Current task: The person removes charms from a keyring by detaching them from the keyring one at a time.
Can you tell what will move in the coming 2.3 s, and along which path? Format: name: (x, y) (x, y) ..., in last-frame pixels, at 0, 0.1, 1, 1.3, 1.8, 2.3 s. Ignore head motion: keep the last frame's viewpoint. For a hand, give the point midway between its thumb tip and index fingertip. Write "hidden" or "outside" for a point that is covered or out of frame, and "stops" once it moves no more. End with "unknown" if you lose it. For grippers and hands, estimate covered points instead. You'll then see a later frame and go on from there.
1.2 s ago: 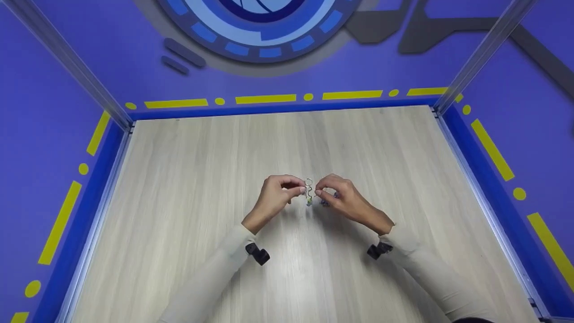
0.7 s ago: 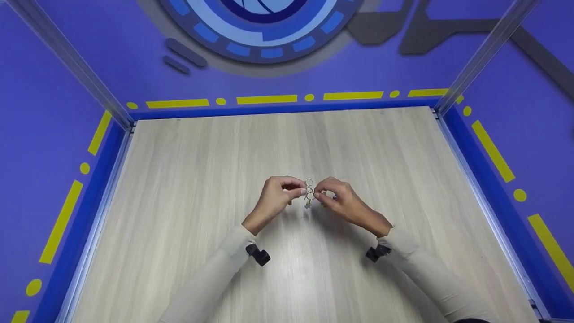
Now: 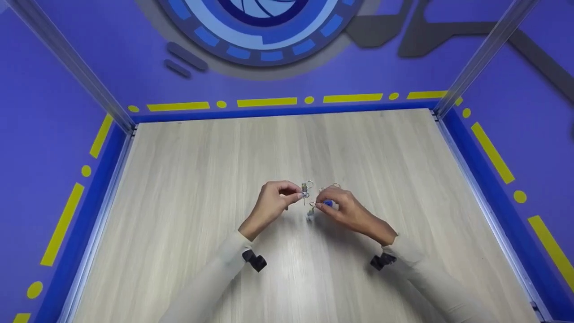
small metal keyring clasp: (305, 196) (300, 199) (279, 215) (275, 207) (277, 200) (277, 196)
light blue and yellow charm keychain: (310, 214) (314, 217) (350, 215) (348, 210) (348, 205) (347, 203)
left hand: (305, 198) (302, 199) (279, 216) (276, 208) (278, 201) (280, 196)
right hand: (320, 209) (324, 211) (358, 204) (356, 197) (353, 190) (352, 188)

